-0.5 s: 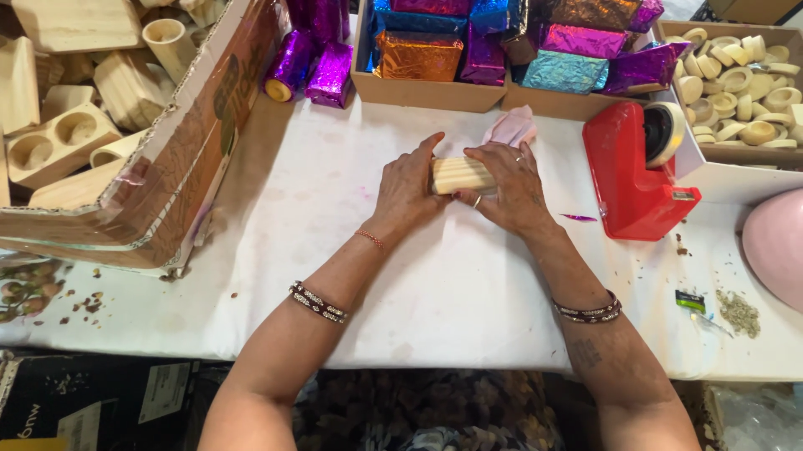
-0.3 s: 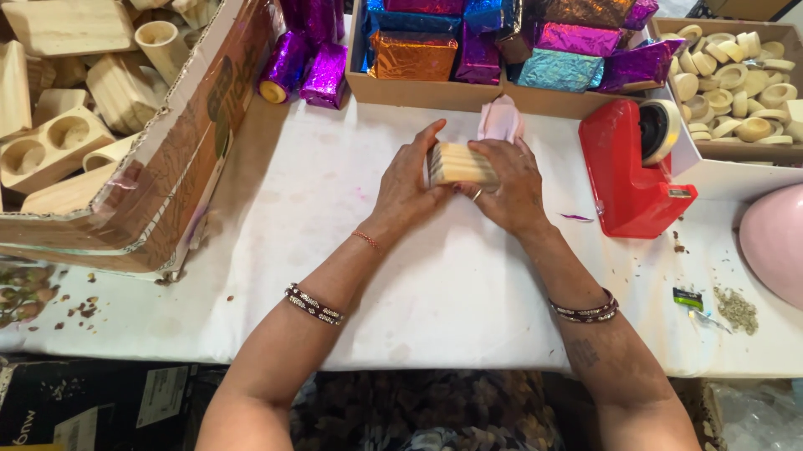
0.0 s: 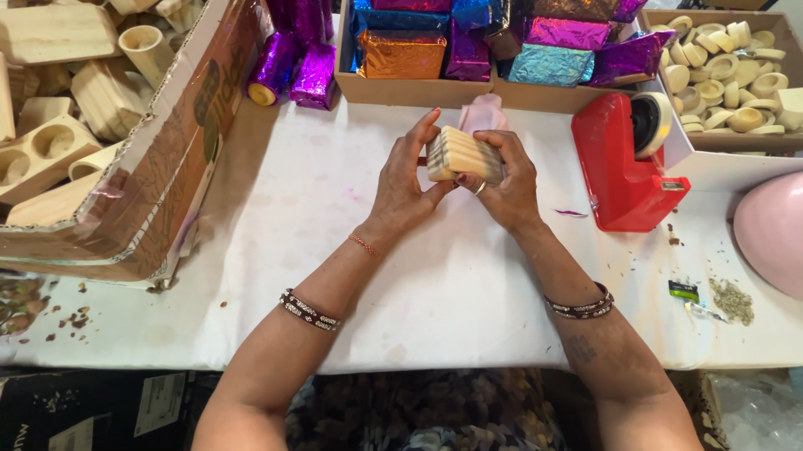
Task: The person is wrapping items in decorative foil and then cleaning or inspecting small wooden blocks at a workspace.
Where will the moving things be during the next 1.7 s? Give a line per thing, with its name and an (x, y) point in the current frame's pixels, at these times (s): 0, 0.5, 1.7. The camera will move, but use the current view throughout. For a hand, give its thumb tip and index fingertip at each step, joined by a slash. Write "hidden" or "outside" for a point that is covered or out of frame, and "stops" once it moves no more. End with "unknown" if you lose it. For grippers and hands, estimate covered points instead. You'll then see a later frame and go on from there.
pale wooden block with round holes: (470, 152) (466, 142) (427, 176)
left hand: (461, 185)/(437, 110) (457, 185)/(444, 117) (441, 188)/(438, 147)
right hand: (454, 179)/(478, 137) (464, 170)/(475, 133) (457, 180)/(460, 152)

